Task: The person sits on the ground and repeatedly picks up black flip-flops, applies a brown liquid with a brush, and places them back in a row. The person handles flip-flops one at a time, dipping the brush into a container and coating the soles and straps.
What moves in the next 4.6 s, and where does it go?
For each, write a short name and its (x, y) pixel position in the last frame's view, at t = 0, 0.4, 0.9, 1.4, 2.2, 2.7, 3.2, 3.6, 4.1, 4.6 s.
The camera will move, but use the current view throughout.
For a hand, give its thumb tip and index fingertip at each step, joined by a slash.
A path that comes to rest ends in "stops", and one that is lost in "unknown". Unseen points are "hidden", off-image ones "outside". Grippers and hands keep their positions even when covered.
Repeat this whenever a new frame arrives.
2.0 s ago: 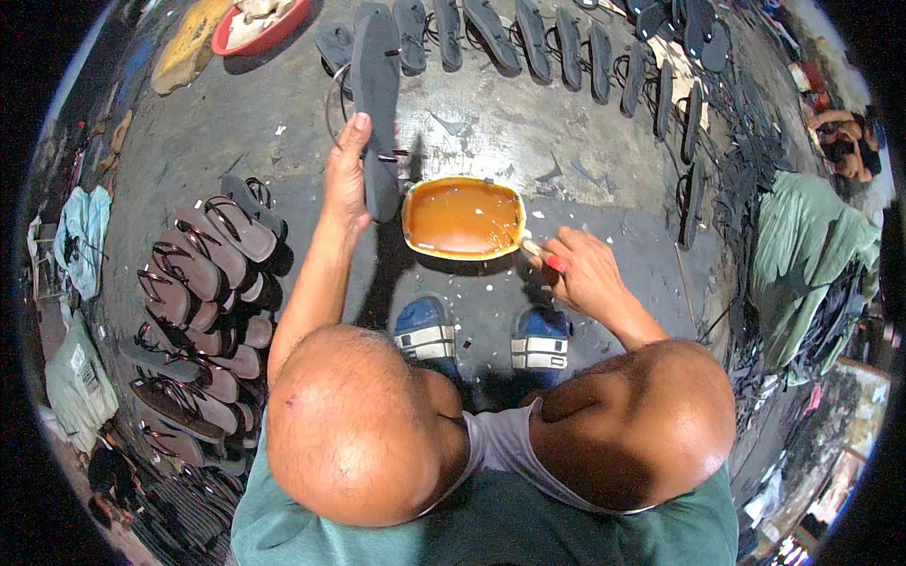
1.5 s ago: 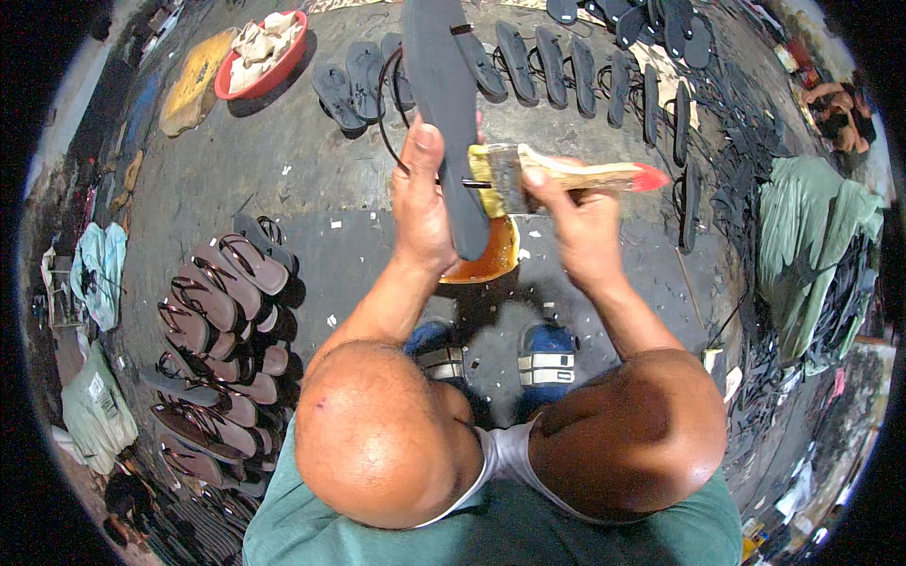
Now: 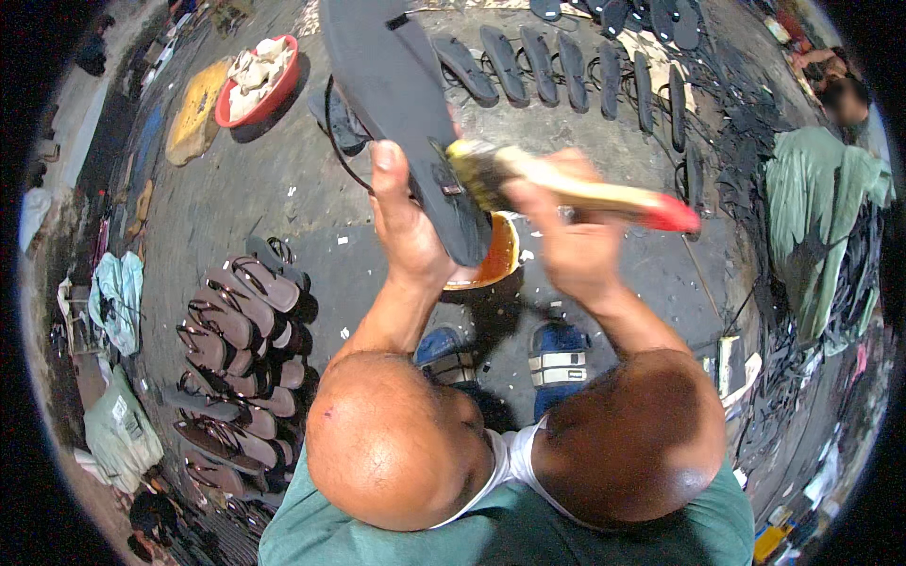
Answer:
wooden brush with red-tipped handle: (566, 187) (646, 135) (651, 93) (618, 117) (535, 267) (555, 182) (605, 170) (538, 186) (607, 178) (546, 168)
brown flip-flop with black sole: (403, 120) (464, 130) (524, 173) (479, 163) (396, 139) (391, 111) (349, 102) (412, 99) (363, 106) (390, 100)
left hand: (366, 143)/(416, 109) (441, 171)/(463, 135) (455, 190)/(503, 169) (404, 189)/(475, 154) (341, 140)/(406, 112) (342, 134)/(403, 99) (313, 121)/(357, 79) (369, 143)/(403, 93) (353, 129)/(392, 90) (365, 134)/(422, 100)
right hand: (525, 189)/(529, 162) (581, 116)/(593, 96) (565, 83)/(570, 68) (559, 120)/(559, 93) (492, 287)/(486, 268) (513, 183)/(517, 161) (575, 162)/(580, 129) (472, 219)/(516, 157) (582, 169)/(565, 130) (517, 165)/(506, 162)

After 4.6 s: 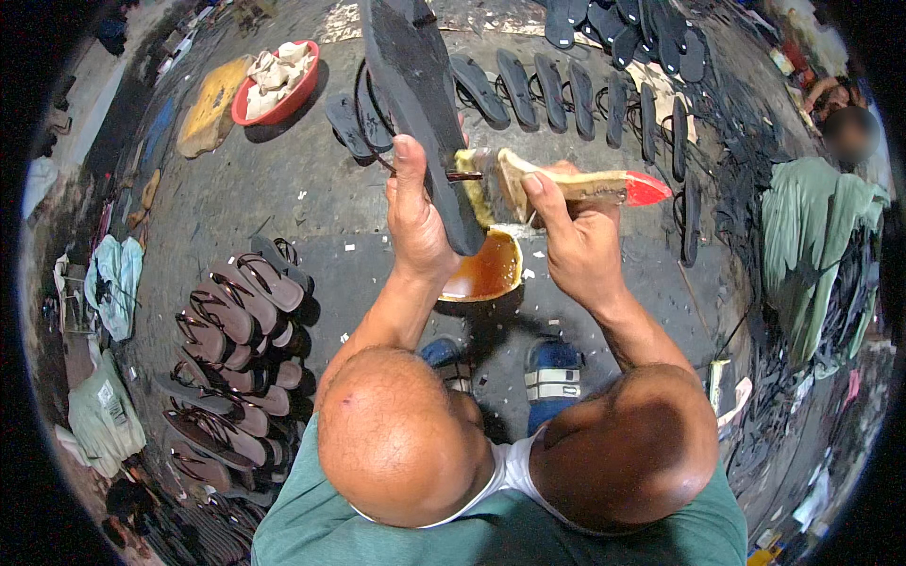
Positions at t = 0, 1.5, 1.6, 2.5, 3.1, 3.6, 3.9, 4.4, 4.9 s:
wooden brush with red-tipped handle: (555, 187) (606, 229) (622, 229) (631, 204) (504, 231) (543, 261) (546, 266) (538, 269) (555, 182)
brown flip-flop with black sole: (422, 113) (577, 144) (599, 151) (631, 177) (648, 191) stops
brown flip-flop with black sole: (198, 395) (198, 395) (198, 395) (198, 395) (172, 389) (359, 296) (380, 294) (381, 279) (365, 172)
left hand: (392, 143)/(444, 116) (502, 182)/(515, 172) (497, 193)/(510, 186) (216, 309)/(181, 321) (186, 393)/(175, 401) (368, 322)/(342, 297) (393, 327)/(359, 316) (396, 313)/(373, 291) (344, 172)/(378, 163)
right hand: (530, 182)/(518, 179) (561, 222)/(587, 211) (597, 216)/(619, 215) (625, 202)/(622, 194) (501, 240)/(509, 225) (537, 273)/(552, 262) (539, 275)/(544, 269) (530, 281)/(538, 268) (536, 192)/(531, 180)

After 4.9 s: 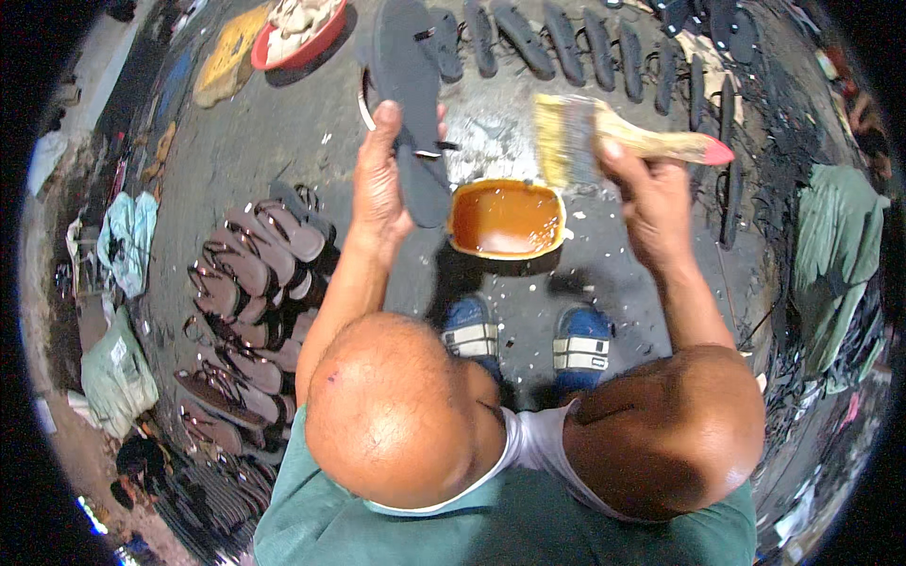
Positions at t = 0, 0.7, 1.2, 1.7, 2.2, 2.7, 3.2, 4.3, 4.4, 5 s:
wooden brush with red-tipped handle: (623, 141) (693, 159) (627, 157) (712, 85) (695, 109) (723, 94) (615, 163) (684, 171) (684, 177) (727, 237)
brown flip-flop with black sole: (411, 106) (533, 68) (541, 52) (603, 106) (589, 106) (616, 146) (550, 122) (668, 82) (684, 91) (664, 145)
left hand: (383, 107)/(421, 101) (463, 66)/(513, 61) (483, 86)/(505, 67) (534, 122)/(554, 107) (487, 103)/(558, 111) (548, 137)/(580, 150) (475, 102)/(546, 108) (597, 72)/(622, 86) (621, 73)/(642, 91) (662, 140)/(646, 151)
right hand: (603, 149)/(594, 136) (645, 149)/(645, 126) (583, 159)/(582, 152) (648, 61)/(649, 59) (641, 120)/(644, 98) (652, 82)/(665, 66) (576, 175)/(576, 142) (654, 163)/(652, 153) (667, 171)/(665, 166) (720, 228)/(715, 223)

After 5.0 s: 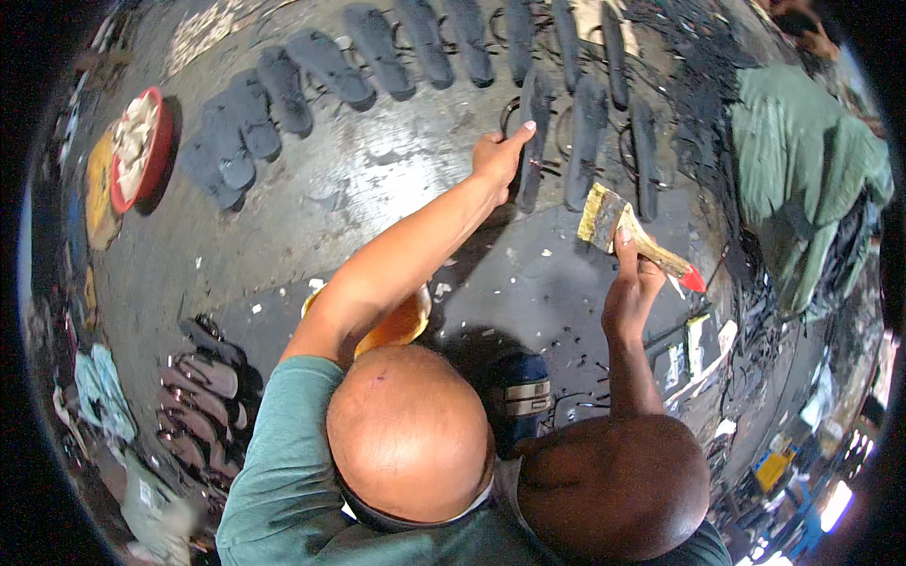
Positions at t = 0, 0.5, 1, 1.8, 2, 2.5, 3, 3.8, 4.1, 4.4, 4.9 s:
wooden brush with red-tipped handle: (640, 241) (384, 302) (450, 278) (480, 312) (434, 273) (386, 348) (361, 379) (380, 369) (398, 417) (393, 318) (430, 349)
brown flip-flop with black sole: (532, 139) (518, 158) stops
brown flip-flop with black sole: hidden (203, 488) (194, 472) (267, 352) (201, 349) (158, 407) (168, 471) (181, 457) (189, 431) (249, 433) (288, 402)
left hand: (532, 125)/(520, 139) (183, 352)/(176, 353) (179, 441)/(190, 440) (282, 341)/(268, 329) (207, 307)/(215, 284) (190, 329)/(223, 257) (174, 365)/(210, 276) (170, 339)/(212, 266) (175, 332)/(209, 268) (254, 378)/(285, 290) (278, 371)/(330, 299)
right hand: (627, 235)/(621, 225) (390, 303)/(389, 290) (443, 301)/(450, 285) (461, 325)/(472, 314) (404, 292)/(396, 270) (327, 369)/(318, 333) (319, 388)/(300, 373) (335, 383)/(312, 362) (374, 432)/(350, 420) (295, 331)/(306, 285) (297, 362)/(291, 321)

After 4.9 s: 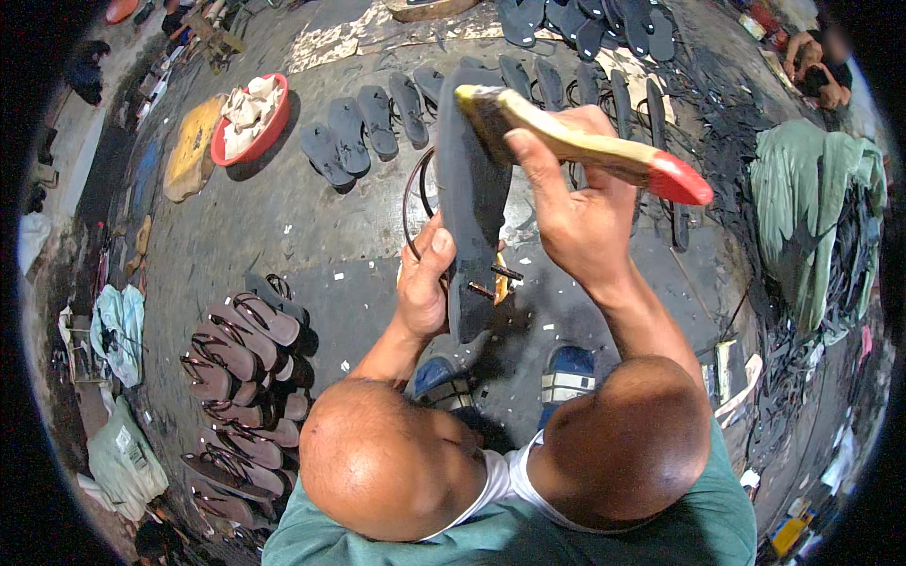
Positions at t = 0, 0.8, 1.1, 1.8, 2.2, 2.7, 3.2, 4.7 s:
wooden brush with red-tipped handle: (580, 141) (573, 149) (521, 244) (662, 215) (528, 246) (518, 272) (516, 281) (527, 275)
brown flip-flop with black sole: (471, 201) (472, 218) (424, 178) (559, 165) (552, 172) stops
brown flip-flop with black sole: (205, 378) (205, 378) (205, 378) (205, 378) (205, 378) (201, 374) (354, 312) (410, 162)
left hand: (431, 227)/(471, 206) (426, 213)/(479, 208) (373, 183)/(429, 164) (559, 146)/(556, 164) (435, 146)/(431, 154) (224, 364)/(198, 374) (367, 351)/(345, 325) (358, 169)/(414, 145)
right hand: (507, 155)/(515, 132) (514, 162)/(520, 140) (485, 262)/(476, 235) (655, 216)/(649, 208) (515, 258)/(522, 234) (524, 284)/(525, 271) (521, 299)/(526, 285) (494, 294)/(489, 276)

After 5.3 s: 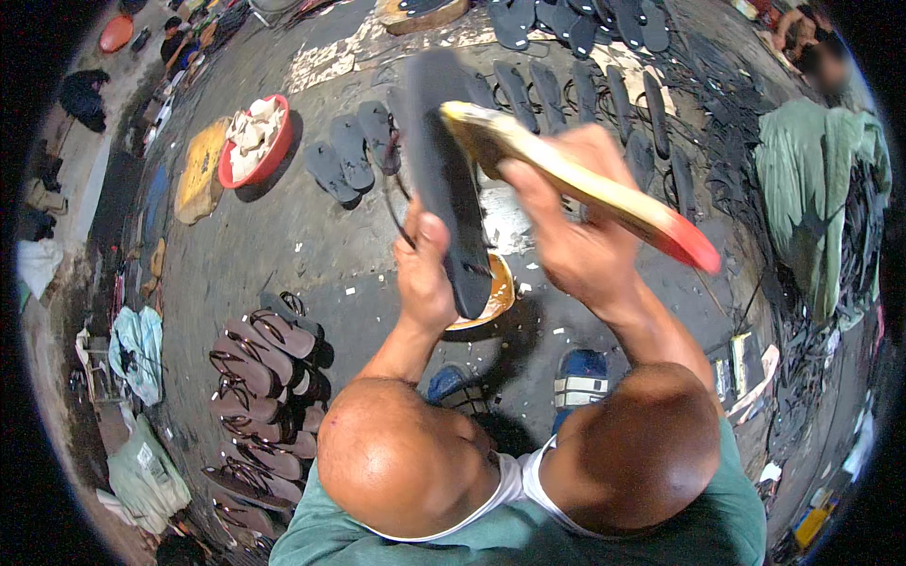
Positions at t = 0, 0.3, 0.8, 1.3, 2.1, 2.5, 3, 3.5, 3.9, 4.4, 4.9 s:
wooden brush with red-tipped handle: (573, 177) (545, 167) (617, 112) (524, 206) (616, 215) (494, 275) (533, 282) (536, 300) (541, 301) (501, 197) (535, 190)
brown flip-flop with black sole: (446, 184) (440, 193) (472, 200) (440, 181) (505, 179) (493, 174) stops
brown flip-flop with black sole: (243, 368) (243, 368) (243, 368) (243, 368) (243, 368) (243, 368) (242, 367) (346, 313) (376, 301) (376, 185) (404, 167)
left hand: (415, 212)/(448, 178) (417, 215)/(460, 188) (407, 215)/(465, 197) (394, 186)/(447, 174) (513, 155)/(512, 173) (389, 183)/(377, 185) (256, 367)/(224, 377) (354, 354)/(332, 332) (394, 328)/(368, 311) (343, 194)/(381, 169) (386, 189)/(418, 170)
right hand: (516, 167)/(523, 147) (504, 164)/(505, 157) (554, 127)/(554, 112) (489, 223)/(486, 200) (600, 219)/(598, 213) (495, 280)/(498, 267) (533, 298)/(543, 282) (531, 311)/(534, 301) (536, 313)/(543, 303) (470, 209)/(464, 196) (498, 208)/(496, 196)

